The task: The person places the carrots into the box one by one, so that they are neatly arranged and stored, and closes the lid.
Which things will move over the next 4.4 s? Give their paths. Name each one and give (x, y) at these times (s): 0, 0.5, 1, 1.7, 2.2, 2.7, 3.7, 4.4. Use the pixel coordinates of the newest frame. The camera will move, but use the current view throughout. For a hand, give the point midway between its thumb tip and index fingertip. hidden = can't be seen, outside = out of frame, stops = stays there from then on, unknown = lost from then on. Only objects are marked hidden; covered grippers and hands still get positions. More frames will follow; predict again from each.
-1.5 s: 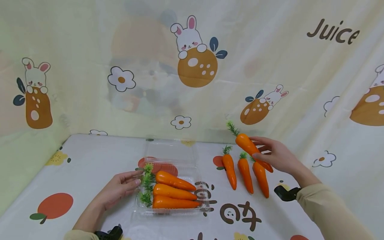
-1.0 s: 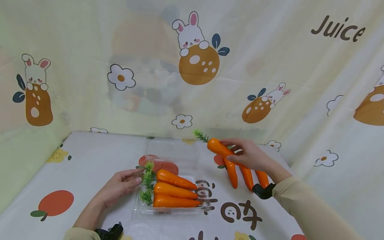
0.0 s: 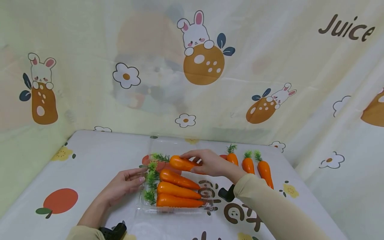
orange toy carrot: (185, 165) (179, 167) (177, 169) stops
right hand: (192, 163) (187, 165) (184, 166) (184, 166) (186, 167) (191, 165) (241, 149) (270, 150)

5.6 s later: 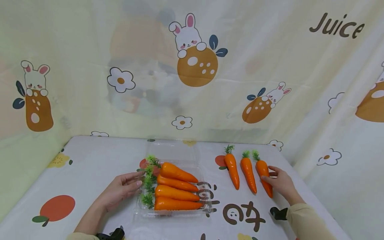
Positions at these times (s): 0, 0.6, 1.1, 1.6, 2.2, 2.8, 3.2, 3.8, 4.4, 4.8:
orange toy carrot: (264, 176) (264, 176) (272, 175) (275, 161) (250, 150) (213, 161) (192, 171) (180, 181) (175, 182) (174, 181)
right hand: (268, 170) (269, 170) (276, 169) (278, 157) (255, 148) (222, 160) (201, 169) (190, 175) (185, 179) (183, 179)

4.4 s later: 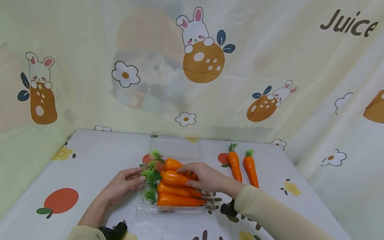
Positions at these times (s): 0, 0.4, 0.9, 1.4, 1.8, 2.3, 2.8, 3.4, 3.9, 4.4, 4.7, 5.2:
right hand: (188, 177) (187, 176) (188, 176) (188, 176) (192, 173) (207, 165) (231, 157) (255, 153) (258, 156) (258, 164) (256, 166) (255, 167)

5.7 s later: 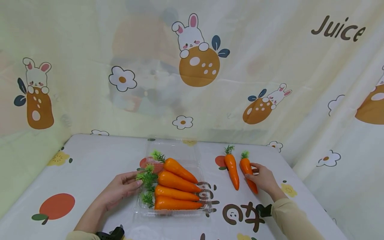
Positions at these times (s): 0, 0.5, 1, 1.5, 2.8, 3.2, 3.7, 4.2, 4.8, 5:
orange toy carrot: (248, 174) (251, 172) (255, 167) (250, 160) (206, 168) (190, 176) (177, 186) (173, 191) stops
right hand: (253, 169) (255, 168) (258, 163) (252, 157) (214, 165) (200, 174) (190, 184) (184, 190) stops

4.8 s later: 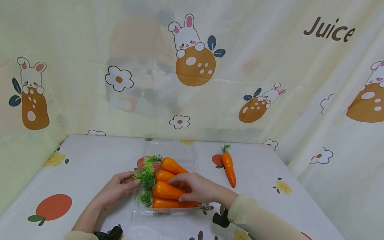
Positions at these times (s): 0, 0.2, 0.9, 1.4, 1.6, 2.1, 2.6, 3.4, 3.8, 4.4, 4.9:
right hand: (180, 190) (181, 190) (183, 190) (191, 183) (197, 178) (216, 168) (231, 161) (238, 158) (237, 162) (234, 163) (234, 163)

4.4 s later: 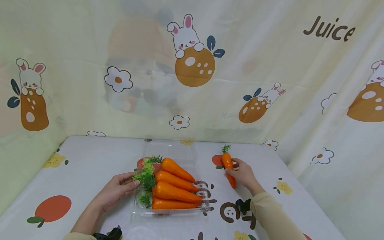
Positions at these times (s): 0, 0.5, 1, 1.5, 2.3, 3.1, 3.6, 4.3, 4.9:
orange toy carrot: (229, 169) (229, 170) (230, 170) (233, 168) (229, 165) (205, 165) (193, 166) (182, 173) (176, 179)
right hand: (234, 164) (234, 164) (235, 164) (238, 163) (233, 158) (212, 158) (201, 162) (192, 170) (188, 174)

